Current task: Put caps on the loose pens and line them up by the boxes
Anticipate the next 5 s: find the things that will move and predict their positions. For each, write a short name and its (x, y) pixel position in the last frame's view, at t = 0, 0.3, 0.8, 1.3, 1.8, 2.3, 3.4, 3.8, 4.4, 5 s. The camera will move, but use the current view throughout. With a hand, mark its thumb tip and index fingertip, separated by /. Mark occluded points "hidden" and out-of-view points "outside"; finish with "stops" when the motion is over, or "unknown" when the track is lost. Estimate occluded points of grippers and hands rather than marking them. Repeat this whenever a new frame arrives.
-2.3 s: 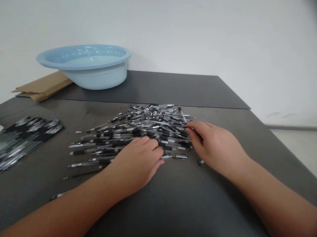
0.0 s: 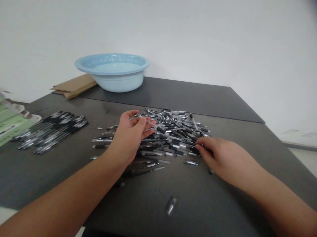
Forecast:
clear gel pen with black grip: (142, 119) (144, 120) (144, 120) (144, 119) (152, 122) (168, 137) (168, 140) (171, 141) (172, 143) (174, 145)
left hand: (146, 118)/(139, 113) (145, 117)/(138, 112) (145, 117)/(138, 112) (146, 117)/(139, 112) (155, 122)/(150, 119) (167, 138)/(169, 138) (168, 140)/(169, 145) (170, 141)/(172, 145) (170, 142)/(172, 147) (171, 144)/(173, 148)
right hand: (199, 146)/(198, 150) (200, 145)/(197, 147) (200, 148)/(200, 153) (199, 149)/(200, 155) (197, 150)/(198, 157) (200, 146)/(198, 141) (194, 149)/(191, 145) (195, 151)/(195, 143) (194, 152)/(192, 148) (191, 154)/(193, 162)

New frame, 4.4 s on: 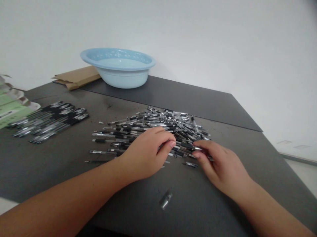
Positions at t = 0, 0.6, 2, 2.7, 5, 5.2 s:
clear gel pen with black grip: (174, 143) (176, 145) (167, 134) (169, 138) (53, 139) (53, 139)
left hand: (172, 142)/(174, 147) (174, 144)/(175, 148) (169, 136)/(169, 139) (171, 140)/(170, 144) unknown
right hand: (196, 153)/(193, 150) (192, 155)/(194, 164) (196, 155)/(194, 156) (199, 147)/(193, 148) (128, 122)/(123, 115) (220, 137)/(221, 125)

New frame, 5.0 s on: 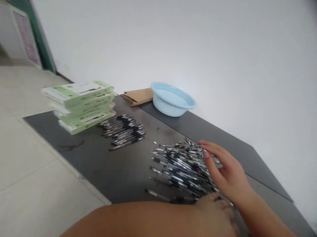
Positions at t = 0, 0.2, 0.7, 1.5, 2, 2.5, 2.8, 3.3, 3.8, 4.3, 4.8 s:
clear gel pen with black grip: hidden hidden hidden hidden (216, 155) (217, 159) (219, 161) (231, 177) (231, 181) (233, 186) (233, 183)
thin black ink refill: hidden hidden hidden hidden hidden hidden hidden (283, 189) (286, 193) (284, 194) (288, 194)
right hand: (206, 157)/(200, 149) (270, 195)/(266, 182) (248, 187)/(238, 175) (237, 167)/(233, 169) (229, 180)/(226, 179) (227, 186)/(223, 186) (235, 181)/(232, 184) (261, 185)/(254, 182) (263, 189)/(257, 188) (261, 192)/(255, 191) (262, 191)/(259, 191)

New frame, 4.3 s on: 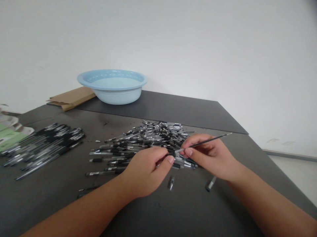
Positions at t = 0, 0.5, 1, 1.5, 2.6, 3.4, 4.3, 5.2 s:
clear gel pen with black grip: (171, 155) (169, 152) (169, 152) (170, 153) (157, 137) (164, 142) (167, 148) (167, 150)
left hand: (171, 156)/(161, 167) (170, 154)/(159, 166) (169, 154)/(159, 165) (169, 155)/(159, 166) (157, 137)/(158, 153) (164, 142)/(161, 156) (168, 149)/(161, 161) (168, 153)/(160, 161)
right hand: (184, 150)/(184, 151) (186, 148)/(186, 150) (186, 148)/(186, 149) (185, 150)/(185, 152) (171, 145)/(168, 147) (175, 147)/(173, 148) (180, 144)/(179, 143) (182, 149)/(177, 150)

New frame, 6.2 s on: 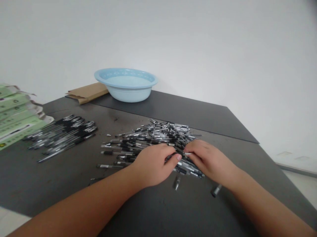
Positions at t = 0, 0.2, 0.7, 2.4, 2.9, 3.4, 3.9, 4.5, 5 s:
clear gel pen with black grip: (177, 154) (178, 154) (179, 154) (170, 122) (64, 155) (170, 118) (179, 150) (182, 171) (187, 179)
left hand: (179, 156)/(171, 162) (180, 157)/(172, 163) (179, 157)/(171, 164) (178, 164)/(171, 145) unknown
right hand: (187, 156)/(184, 155) (187, 159)/(183, 153) (187, 160)/(186, 158) (181, 127)/(184, 127) (81, 147)/(83, 148) (177, 129)/(181, 127) (196, 134)/(193, 127) (150, 138)/(148, 139) (162, 144)/(159, 146)

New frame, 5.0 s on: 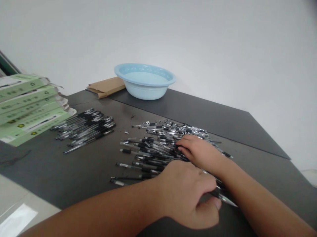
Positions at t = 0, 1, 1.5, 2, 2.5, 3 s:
clear gel pen with black grip: (217, 194) (215, 204) (215, 207) (212, 192) (206, 169) (206, 176)
clear pen cap with black clip: hidden hidden hidden (203, 140) (228, 174) (218, 179)
left hand: (215, 207)/(203, 199) (219, 218)/(204, 206) (218, 222)/(204, 209) (218, 202)/(202, 194) (207, 178)/(194, 179) (206, 181)/(200, 181)
right hand: (181, 148)/(177, 149) (201, 153)/(194, 154) (185, 153)/(186, 155) (205, 146)/(198, 139) (227, 176)/(228, 174) (218, 185)/(220, 180)

